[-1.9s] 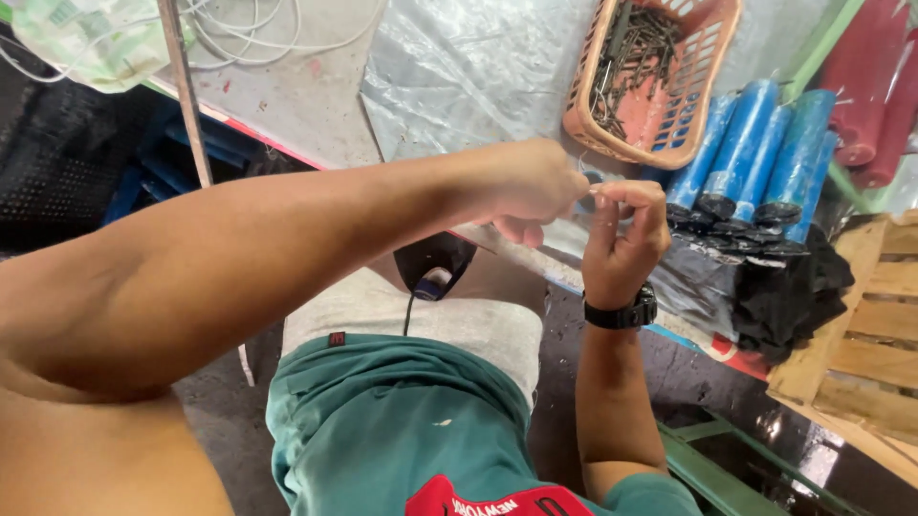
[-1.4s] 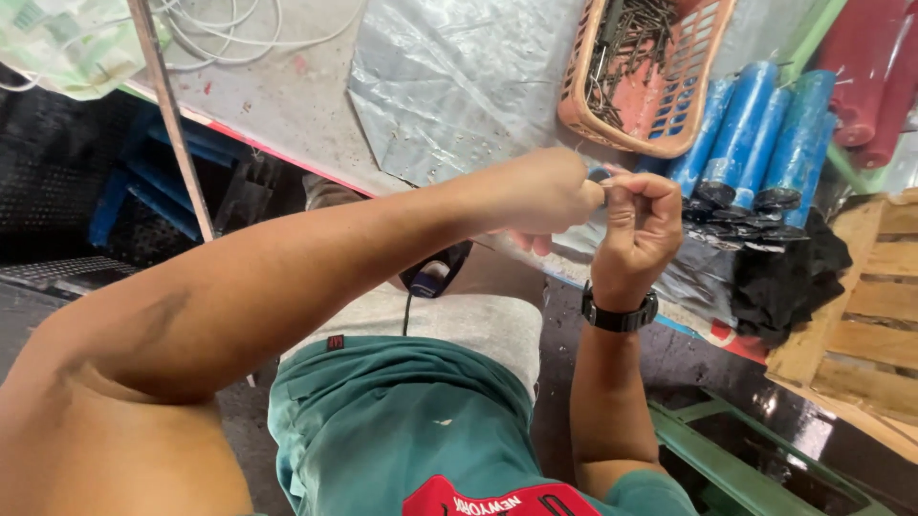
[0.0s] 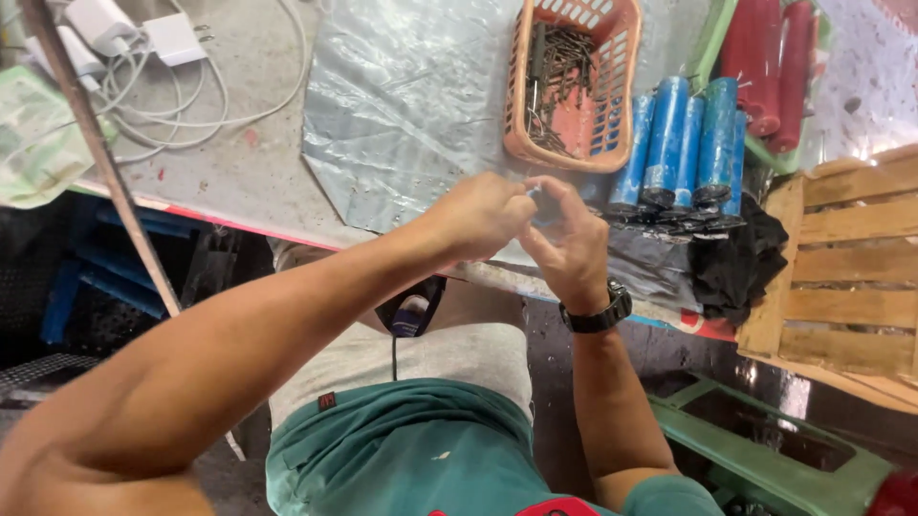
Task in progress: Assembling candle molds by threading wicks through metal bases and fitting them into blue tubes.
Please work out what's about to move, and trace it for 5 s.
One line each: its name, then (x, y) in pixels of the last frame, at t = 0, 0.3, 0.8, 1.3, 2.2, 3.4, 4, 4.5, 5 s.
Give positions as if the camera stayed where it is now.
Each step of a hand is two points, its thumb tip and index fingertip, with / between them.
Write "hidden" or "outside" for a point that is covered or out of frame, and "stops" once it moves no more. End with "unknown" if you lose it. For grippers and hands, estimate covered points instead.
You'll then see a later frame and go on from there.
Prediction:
blue tube mold: (542, 204) (539, 204) (537, 206) (504, 202) (479, 189) (514, 216) (533, 220) (539, 217) (530, 218)
thin metal pin: hidden hidden hidden (545, 205) (492, 192) hidden hidden hidden hidden
white wick string: hidden hidden hidden (562, 192) (505, 171) hidden (528, 220) hidden hidden
left hand: (528, 199)/(528, 227) (515, 209)/(518, 237) (523, 212)/(517, 230) (527, 205)/(528, 225) (470, 207)/(488, 235) (468, 140)/(470, 134) (482, 152)/(484, 141) (436, 187)/(444, 174) (497, 216)/(499, 209)
right hand: (514, 218)/(529, 177) (513, 219)/(527, 178) (516, 218)/(534, 181) (511, 226)/(515, 187) (454, 184)/(467, 181) (486, 197)/(506, 198) (495, 223)/(538, 188) (531, 228)/(560, 200) (538, 220)/(545, 225)

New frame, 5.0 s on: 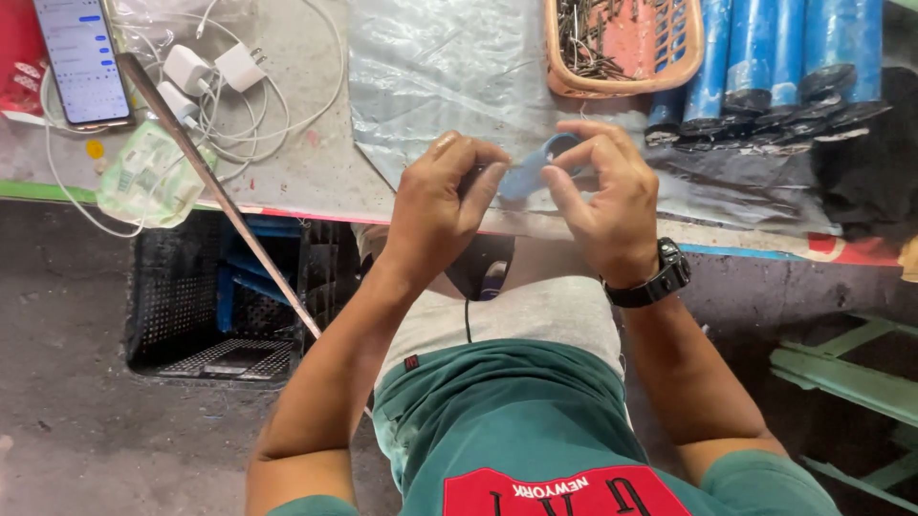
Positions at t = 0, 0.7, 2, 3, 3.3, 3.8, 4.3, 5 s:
blue tube mold: (539, 165) (553, 163) (564, 165) (568, 147) (571, 147) (572, 164) (572, 165) (565, 169)
white wick string: hidden (555, 161) (570, 157) hidden hidden hidden (578, 148) (574, 155)
left hand: (501, 169)/(504, 162) (523, 162)/(523, 167) (529, 154)/(528, 168) (540, 154)/(541, 165) (542, 154)/(544, 163) (536, 143)/(539, 153) (527, 144)/(533, 157) (544, 144)/(545, 148)
right hand: (546, 166)/(559, 169) (562, 159)/(566, 173) (576, 157)/(579, 168) (580, 145)/(584, 158) (582, 145)/(587, 158) (579, 140)/(582, 154) (583, 145)/(583, 158) (581, 153)/(584, 165)

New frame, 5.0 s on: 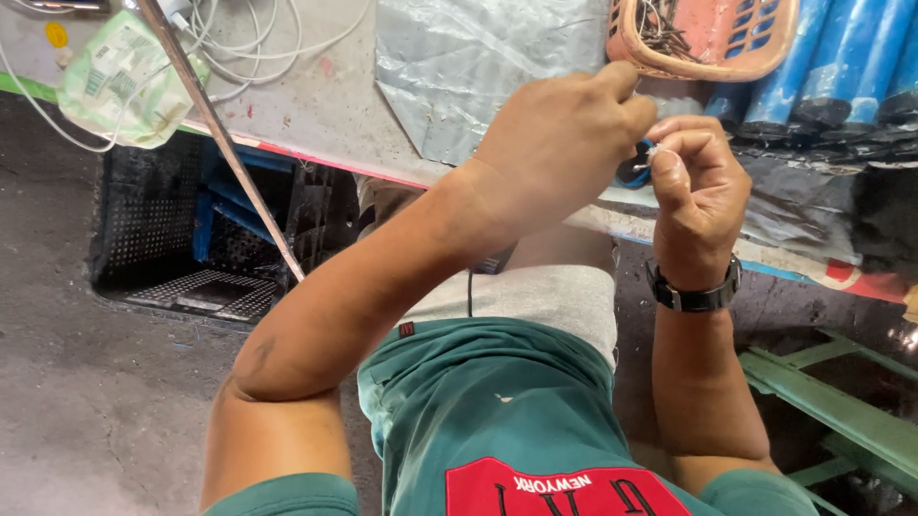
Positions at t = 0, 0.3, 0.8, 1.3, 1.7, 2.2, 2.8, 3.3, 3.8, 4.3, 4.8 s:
blue tube mold: (634, 166) (636, 167) (632, 165) (645, 161) (645, 161) (648, 158) (652, 158) (652, 158) (652, 158) (651, 158) (657, 192)
white wick string: (650, 152) (651, 153) (648, 157) (659, 146) (654, 142) (655, 139) (659, 138) hidden hidden hidden (663, 189)
left hand: (616, 131)/(617, 137) (609, 129)/(613, 137) (612, 127)/(611, 133) (609, 159)/(608, 170) (623, 155)/(610, 171) (621, 153)/(611, 170) (619, 156)/(617, 170) (625, 151)/(620, 169) (629, 141)/(630, 158) (617, 144)/(619, 154) (630, 168)/(625, 179)
right hand: (661, 152)/(656, 165) (662, 153)/(655, 167) (664, 152)/(654, 167) (672, 144)/(663, 159) (667, 144)/(661, 158) (670, 141)/(661, 153) (673, 141)/(663, 154) (673, 144)/(664, 156) (669, 148)/(664, 158) (676, 145)/(664, 154) (680, 188)/(671, 196)

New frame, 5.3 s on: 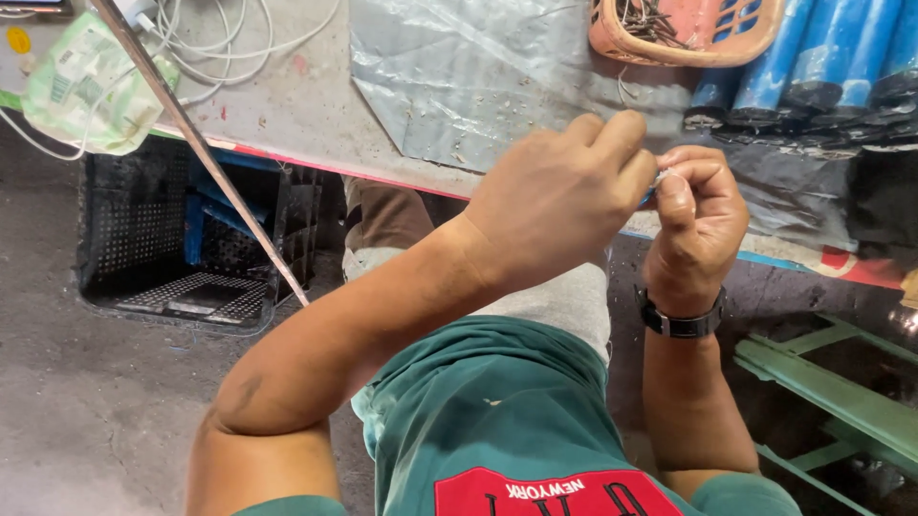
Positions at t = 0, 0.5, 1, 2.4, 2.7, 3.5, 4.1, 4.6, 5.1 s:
blue tube mold: (650, 192) hidden hidden hidden hidden hidden (528, 155) stops
white wick string: (664, 176) (667, 173) (671, 168) (674, 164) (676, 162) stops
left hand: (611, 169)/(609, 187) (621, 165)/(612, 187) (619, 165)/(613, 187) (623, 164)/(616, 185) (624, 160)/(617, 183) (621, 160)/(617, 185) (625, 157)/(623, 181) (621, 159)/(623, 180) (636, 151)/(628, 172)
right hand: (672, 178)/(660, 189) (676, 177)/(667, 185) (678, 175)/(671, 183) (681, 168)/(674, 177) stops

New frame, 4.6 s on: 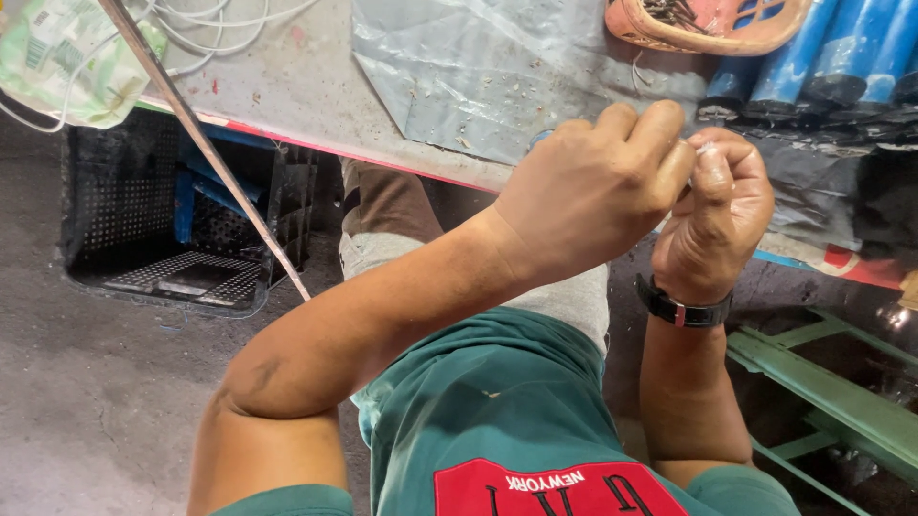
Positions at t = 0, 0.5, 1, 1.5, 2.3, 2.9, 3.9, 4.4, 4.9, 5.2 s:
blue tube mold: (542, 142) (537, 144) (586, 144) (646, 144) (606, 176) (625, 147) (621, 136) (614, 150) (621, 137) (638, 124)
thin metal pin: hidden hidden hidden (646, 141) (605, 180) (632, 155) (620, 145) (624, 159) (630, 146) (649, 136)
white wick string: (706, 149) (706, 150) (686, 138) (665, 125) (630, 160) (660, 140) (644, 120) (639, 121) (635, 107) (646, 92)
left hand: (647, 149)/(647, 172) (662, 141)/(652, 163) (661, 138)/(657, 154) (632, 120)/(599, 148) (597, 187)/(565, 215) (603, 171)/(592, 198) (601, 168)/(604, 196) (606, 185)/(622, 208) (614, 187)/(635, 199) (638, 181)/(647, 176)
right hand: (711, 156)/(701, 165) (711, 160)/(701, 166) (707, 156)/(693, 165) (669, 125)/(668, 143) (578, 201)/(598, 138) (597, 165)/(619, 110) (598, 151)/(629, 95) (589, 163)/(635, 114) (599, 151)/(636, 113) (595, 148)/(644, 96)

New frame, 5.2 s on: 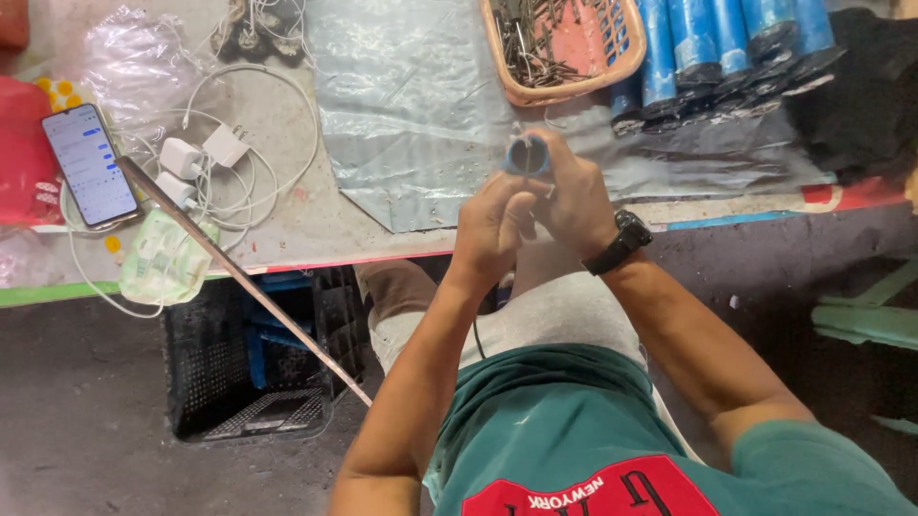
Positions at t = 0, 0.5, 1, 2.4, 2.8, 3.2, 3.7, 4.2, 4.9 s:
blue tube mold: (525, 156) (516, 163) (539, 163) (529, 173) (534, 177) (527, 170) (513, 189) (534, 179) (586, 145)
thin metal pin: (526, 161) (541, 173) (554, 184) (571, 180) (569, 187) (537, 186) (524, 192) (551, 179) hidden
white wick string: (519, 135) hidden hidden (562, 157) (559, 176) (536, 174) (514, 209) (536, 202) hidden
left hand: (529, 191)/(546, 187) (532, 187)/(493, 112) (571, 202)/(551, 118) (588, 210)/(565, 144) (580, 215)/(560, 149) (557, 213)/(537, 145) (518, 228)/(516, 249) (531, 221)/(537, 246) (480, 220)/(453, 167)
right hand: (502, 183)/(522, 137) (509, 190)/(519, 124) (555, 146)/(553, 138) (573, 161)/(577, 176) (568, 171)/(573, 192) (564, 184)/(563, 148) (501, 209)/(506, 172) (522, 180)/(534, 161) (637, 134)/(624, 107)

